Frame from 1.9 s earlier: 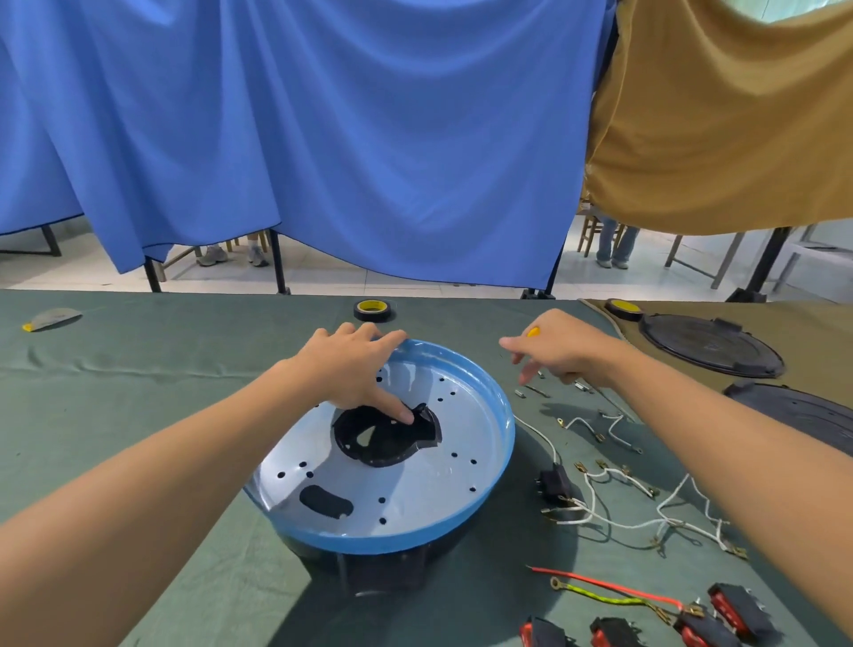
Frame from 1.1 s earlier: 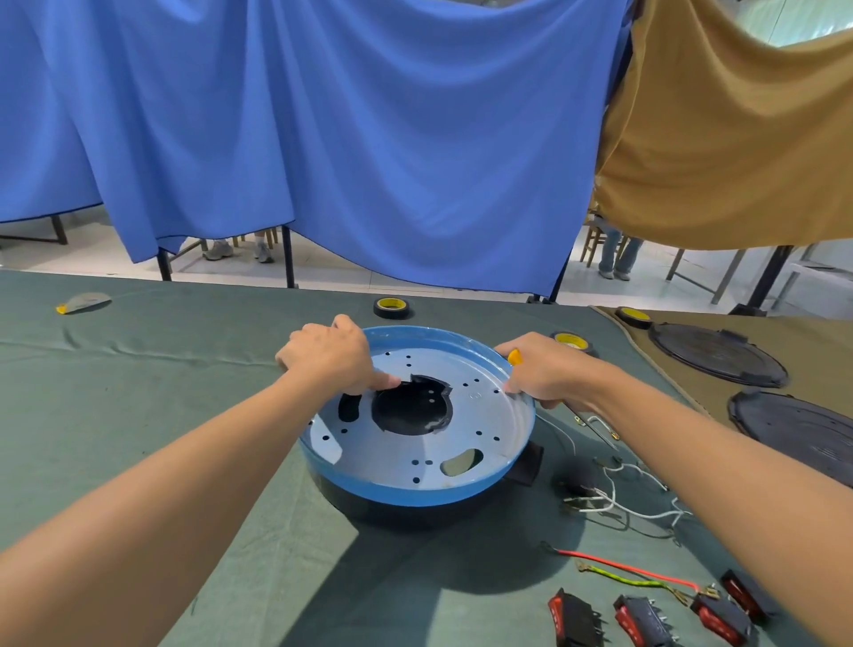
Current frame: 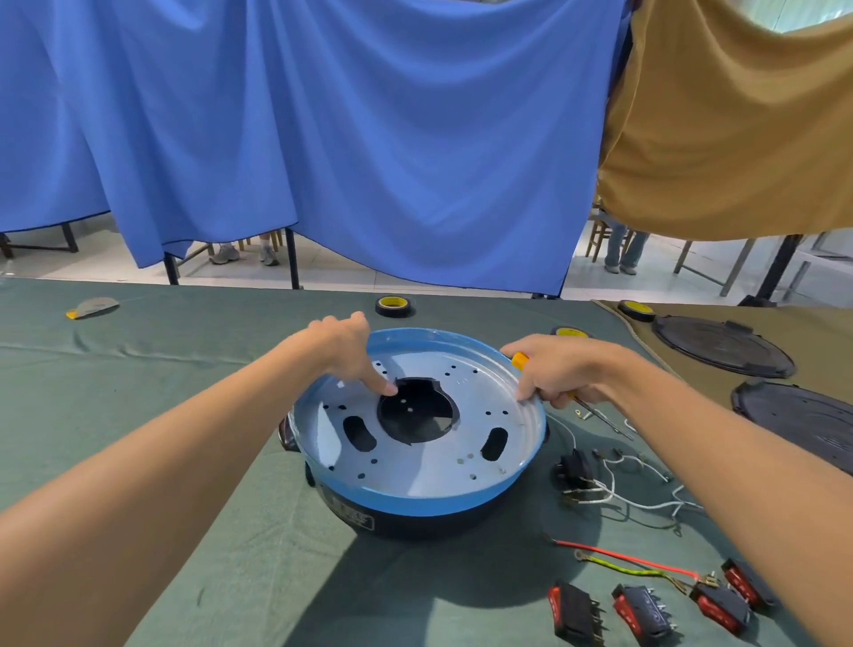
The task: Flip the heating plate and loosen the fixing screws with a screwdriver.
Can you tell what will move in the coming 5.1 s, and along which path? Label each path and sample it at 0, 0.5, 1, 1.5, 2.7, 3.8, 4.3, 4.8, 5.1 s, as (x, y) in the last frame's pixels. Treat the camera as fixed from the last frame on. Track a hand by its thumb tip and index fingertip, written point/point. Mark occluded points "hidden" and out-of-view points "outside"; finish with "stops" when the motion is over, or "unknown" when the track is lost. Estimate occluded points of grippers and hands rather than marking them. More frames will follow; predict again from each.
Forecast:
round blue-rimmed metal plate: (417, 419) (417, 433) (407, 421) (399, 423) stops
black cooker pot with label: (411, 524) (407, 545) (402, 528) (417, 527) stops
yellow-handled screwdriver: (524, 363) (534, 373) (514, 345) (536, 324) (530, 335) (513, 346) (515, 345) stops
left hand: (397, 392)/(358, 334) (438, 380)/(411, 336) (476, 396)/(456, 343) (513, 447)/(489, 398) (515, 446)/(503, 391) (515, 444)/(486, 392) (516, 442)/(493, 391) (518, 444)/(502, 393) (517, 443)/(501, 393)
right hand: (524, 392)/(501, 384) (515, 410)/(542, 410) (477, 355)/(490, 370) (539, 272)/(528, 270) (526, 292)/(517, 290) (495, 276)/(523, 319) (511, 286)/(535, 318) (480, 298)/(522, 310) (493, 292)/(526, 308)

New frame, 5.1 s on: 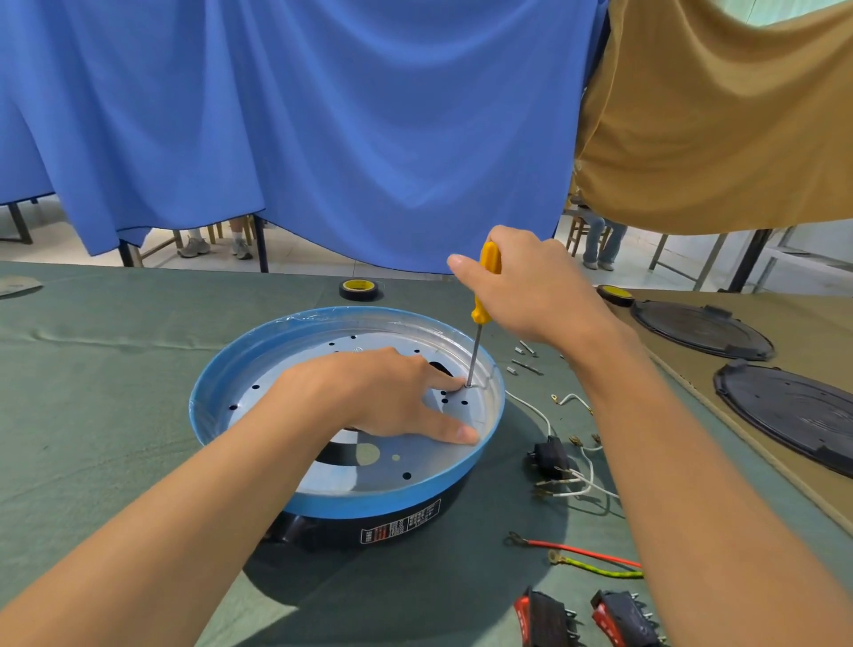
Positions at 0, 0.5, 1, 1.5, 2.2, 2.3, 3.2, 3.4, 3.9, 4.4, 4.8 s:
yellow-handled screwdriver: (481, 312) (498, 314) (504, 314) (494, 317) (492, 314) (487, 313) (492, 315) (487, 314) (497, 317) (486, 314) (482, 312)
right hand: (458, 259)/(495, 276) (493, 289)/(503, 302) (485, 298)/(520, 306) (472, 306)/(511, 306) (477, 326)/(502, 319) (480, 326)/(492, 316) (458, 294)/(517, 317) (469, 316)/(500, 315) (478, 305)/(515, 318) (466, 304)/(509, 311) (471, 320)/(481, 315)

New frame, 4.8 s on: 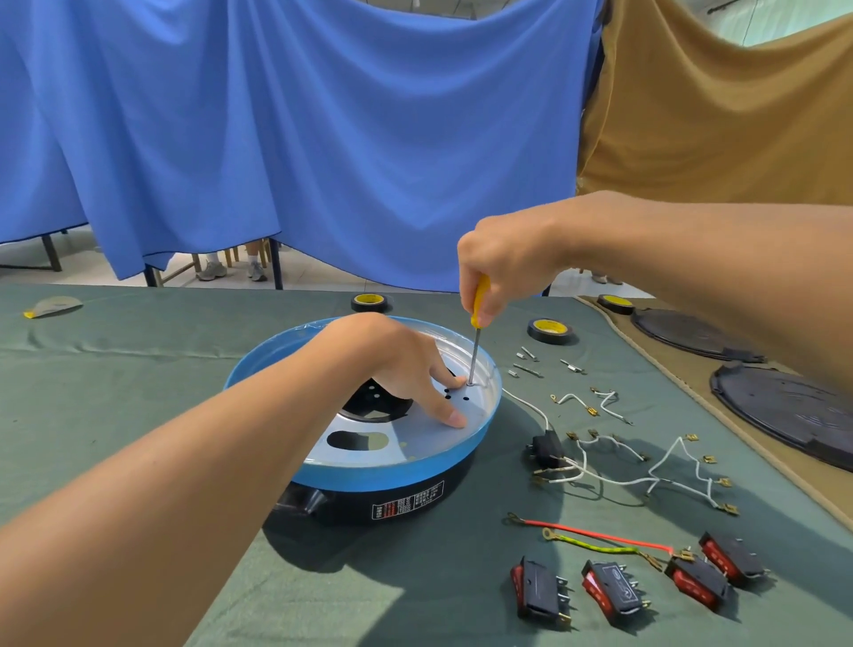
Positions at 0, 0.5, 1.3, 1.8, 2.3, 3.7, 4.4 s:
right hand: (470, 323)/(479, 318) (479, 315)/(513, 312) (457, 302)/(494, 297) (462, 288)/(497, 295) (443, 296)/(487, 299) (465, 300)/(477, 297) (471, 288)/(495, 297)

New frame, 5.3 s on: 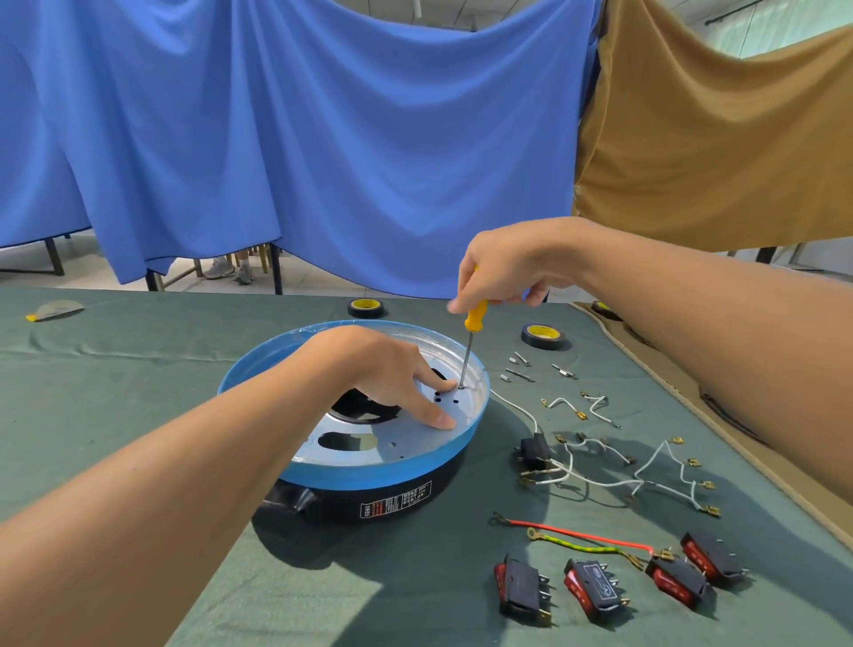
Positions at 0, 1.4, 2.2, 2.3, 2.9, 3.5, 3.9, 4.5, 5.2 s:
right hand: (446, 304)/(480, 310) (438, 283)/(481, 298) (459, 296)/(472, 302) (457, 298)/(470, 303) (457, 283)/(492, 298) (467, 297)/(484, 306) (455, 292)/(487, 295) (471, 291)/(475, 300) (476, 284)/(508, 297)

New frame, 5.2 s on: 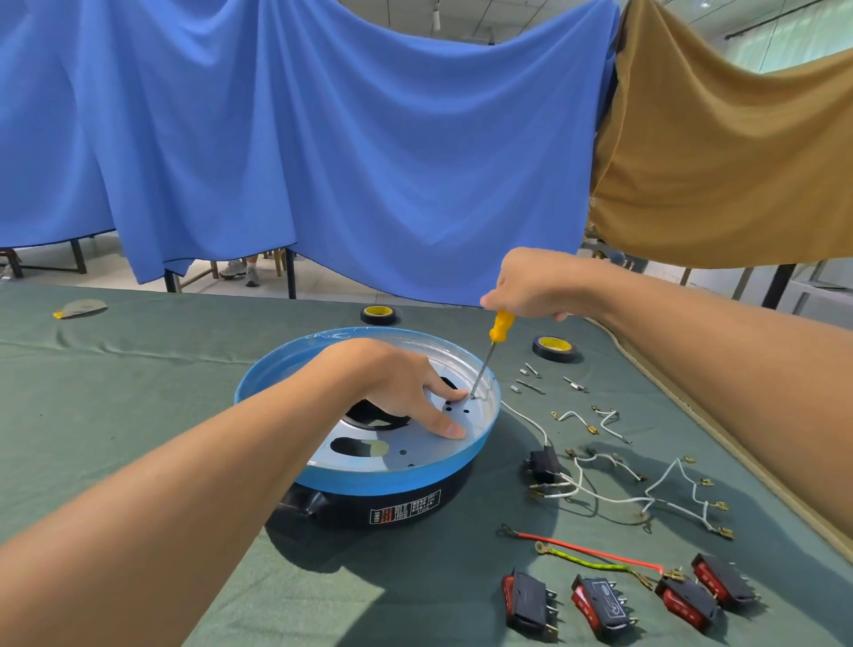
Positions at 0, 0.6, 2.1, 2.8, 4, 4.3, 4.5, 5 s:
yellow-handled screwdriver: (500, 330) (493, 329) (514, 313) (539, 320) (559, 377) (548, 393) (599, 369) (523, 331)
long metal screw: (473, 396) (474, 396) (472, 396) (474, 392) (504, 332) (508, 344) (553, 349) (501, 352)
left hand: (470, 425)/(470, 387) (470, 426)/(470, 388) (470, 412)/(471, 391) (473, 381)/(481, 388) (504, 337)/(493, 339) (516, 346)/(504, 343) (505, 344)/(481, 333) (491, 361)/(459, 360)
right hand: (490, 295)/(521, 309) (480, 313)/(485, 313) (513, 279)/(518, 284) (543, 282)/(551, 299) (502, 334)/(497, 353) (510, 340)/(499, 344) (553, 348)/(549, 341) (503, 361)/(511, 351)

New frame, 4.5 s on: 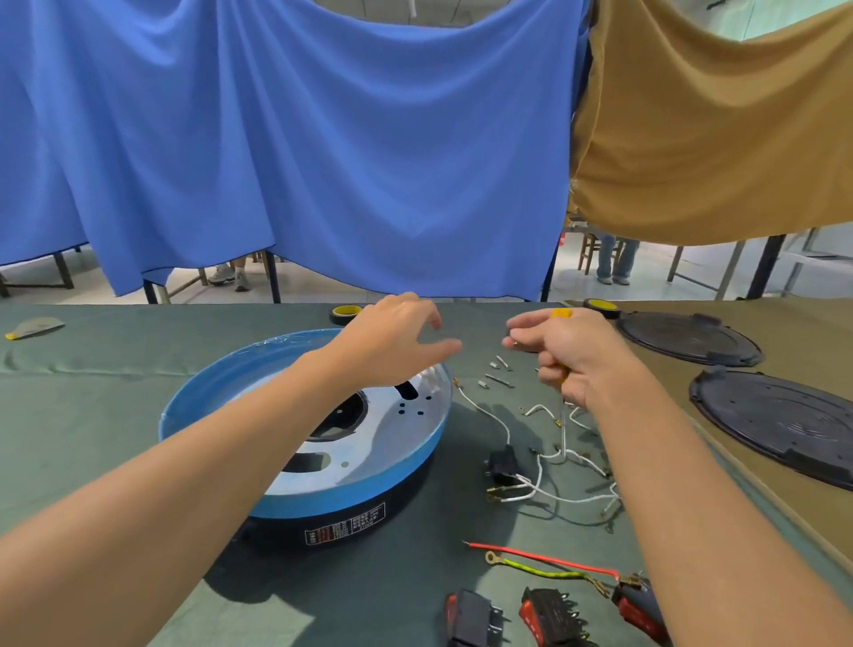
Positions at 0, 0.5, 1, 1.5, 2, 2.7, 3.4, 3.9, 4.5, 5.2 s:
round blue-rimmed metal plate: (307, 422) (307, 422) (307, 422) (307, 422) (308, 420) (301, 419) (302, 419) (285, 413) stops
yellow-handled screwdriver: (562, 360) (490, 323) (470, 338) (479, 290) (434, 317) (434, 337) (463, 284) (509, 436) (455, 396) (445, 386)
long metal screw: (513, 341) (469, 346) (459, 357) (458, 368) (458, 368) (458, 368) (458, 368) (458, 368) (458, 368) hidden
left hand: (461, 339)/(439, 329) (451, 358)/(423, 358) (450, 359)/(424, 357) (431, 345)/(416, 331) (413, 425)/(385, 415) (406, 416)/(365, 429) (404, 448)/(377, 410) (390, 440)/(373, 382) (384, 439)/(370, 372) (386, 429)/(365, 387)
right hand: (514, 341)/(509, 333) (470, 356)/(480, 344) (463, 351)/(471, 348) (456, 261)/(459, 255) (414, 285)/(419, 269) (408, 312)/(425, 298) (465, 242)/(474, 244) (461, 389)/(455, 397) (441, 441)/(450, 434) (440, 415)/(441, 422)

